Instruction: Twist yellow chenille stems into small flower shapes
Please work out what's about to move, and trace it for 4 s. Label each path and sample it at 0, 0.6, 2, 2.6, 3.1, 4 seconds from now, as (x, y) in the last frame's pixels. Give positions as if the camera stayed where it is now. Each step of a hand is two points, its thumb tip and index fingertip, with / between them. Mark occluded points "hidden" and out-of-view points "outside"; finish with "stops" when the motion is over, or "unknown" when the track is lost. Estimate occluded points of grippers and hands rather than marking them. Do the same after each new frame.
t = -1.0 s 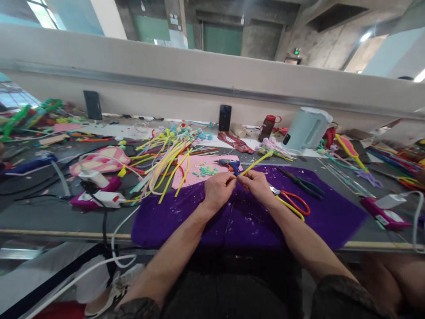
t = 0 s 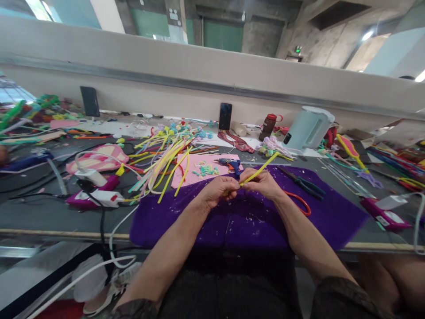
yellow chenille stem: (258, 171) (260, 168) (255, 167) (253, 169) (259, 172) (244, 164)
left hand: (239, 188)/(236, 190) (238, 180)/(237, 182) (237, 182)/(238, 183) (239, 181)/(237, 187) (239, 182)/(236, 188) (233, 176)/(234, 178)
right hand: (244, 187)/(241, 184) (241, 178)/(240, 178) (242, 179)/(242, 184) (243, 183)/(238, 177) (242, 184)/(240, 182) (249, 170)/(246, 178)

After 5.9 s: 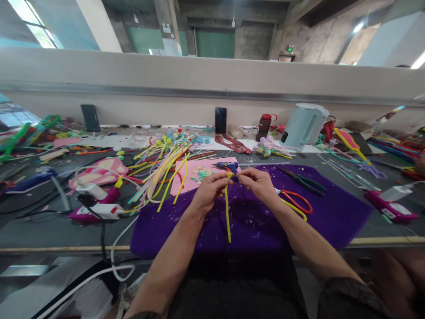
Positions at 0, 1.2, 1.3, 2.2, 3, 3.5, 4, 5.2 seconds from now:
yellow chenille stem: (227, 206) (243, 199) (243, 198) (238, 190) (246, 197) stops
left hand: (231, 180)/(233, 176) (226, 173)/(227, 173) (225, 173)/(225, 172) (220, 172)/(219, 174) (226, 175)/(225, 178) (231, 178)/(228, 180) stops
right hand: (241, 179)/(238, 180) (233, 180)/(230, 184) (231, 184)/(232, 192) (229, 185)/(230, 192) (231, 188)/(234, 191) stops

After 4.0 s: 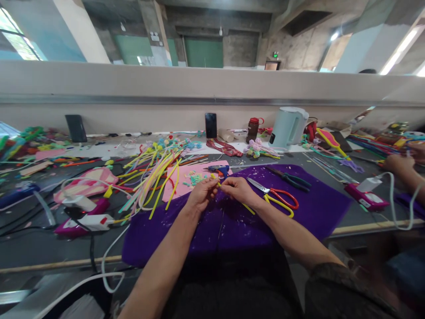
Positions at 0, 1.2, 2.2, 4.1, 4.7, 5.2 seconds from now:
yellow chenille stem: (236, 197) (235, 197) (236, 165) stops
yellow chenille stem: (176, 186) (176, 186) (176, 186) (171, 187) (165, 142) (229, 220)
yellow chenille stem: (161, 190) (161, 190) (161, 190) (157, 194) (166, 141) (228, 223)
left hand: (221, 181)/(218, 184) (220, 182)/(220, 182) (221, 179)/(221, 177) (202, 176)/(207, 179) (211, 177)/(217, 182) (217, 179)/(220, 181)
right hand: (222, 188)/(225, 192) (223, 188)/(226, 193) (238, 165)/(239, 166) (178, 178)/(175, 179) (194, 154)/(193, 153) (221, 186)/(216, 187)

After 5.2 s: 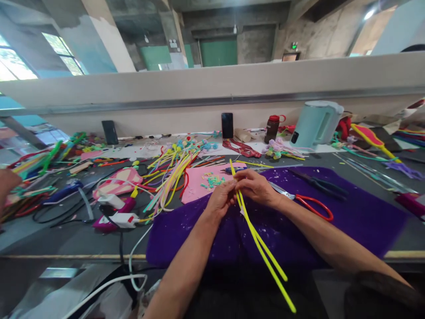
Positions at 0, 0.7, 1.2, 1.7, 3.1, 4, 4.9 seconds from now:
yellow chenille stem: (256, 232) (249, 209) (261, 216) (257, 216) (258, 210) (244, 193) (246, 190)
yellow chenille stem: (252, 233) (246, 209) (196, 202) hidden (172, 198) stops
left hand: (237, 181)/(240, 183) (234, 178)/(235, 177) (204, 171)/(206, 173) unknown
right hand: (241, 189)/(236, 190) (237, 191)/(243, 194) (244, 212)/(244, 212) (238, 214)/(240, 213) (240, 196)/(244, 200) (226, 181)/(228, 182) (231, 183)/(233, 183)

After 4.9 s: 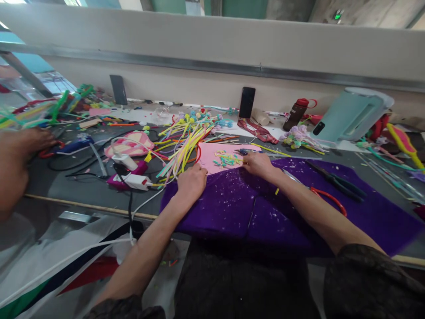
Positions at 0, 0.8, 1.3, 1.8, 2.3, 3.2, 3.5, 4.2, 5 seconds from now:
yellow chenille stem: (267, 173) (269, 175) (262, 166) (247, 168) (233, 173) (229, 194) (241, 183) stops
left hand: (207, 175)/(205, 175) (212, 178)/(210, 178) (249, 159)/(251, 158) (229, 145)/(228, 144) (220, 141)/(224, 142) (257, 170)/(256, 173) (255, 169)/(254, 171) (253, 165)/(252, 167) (254, 171)/(253, 165)
right hand: (245, 164)/(246, 165) (248, 168)/(249, 168) (252, 164)/(248, 176) (245, 174)/(247, 185) (244, 186)/(247, 198) (260, 165)/(253, 162) (268, 158)/(263, 154) (260, 163)/(257, 162) (254, 169)/(252, 174)

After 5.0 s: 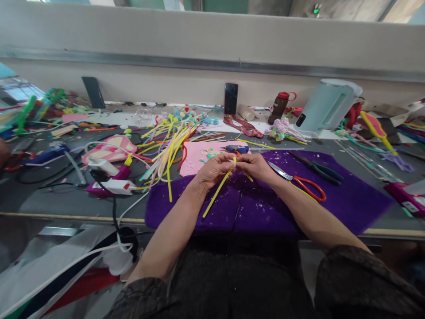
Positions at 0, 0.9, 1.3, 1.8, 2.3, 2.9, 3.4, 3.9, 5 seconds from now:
left hand: (236, 166)/(235, 160) (235, 161)/(231, 166) (228, 157)/(227, 159) (234, 160)/(230, 162) (233, 160)/(231, 160) (234, 160)/(233, 161) (234, 162)/(234, 163) (236, 164)/(237, 165) (243, 169)/(244, 167)
right hand: (236, 164)/(235, 169) (236, 166)/(234, 168) (240, 163)/(235, 159) (236, 166)/(233, 167) (235, 164)/(239, 168) (236, 170)/(239, 173) (238, 170)/(240, 174) (237, 161)/(241, 167) (255, 141)/(256, 149)

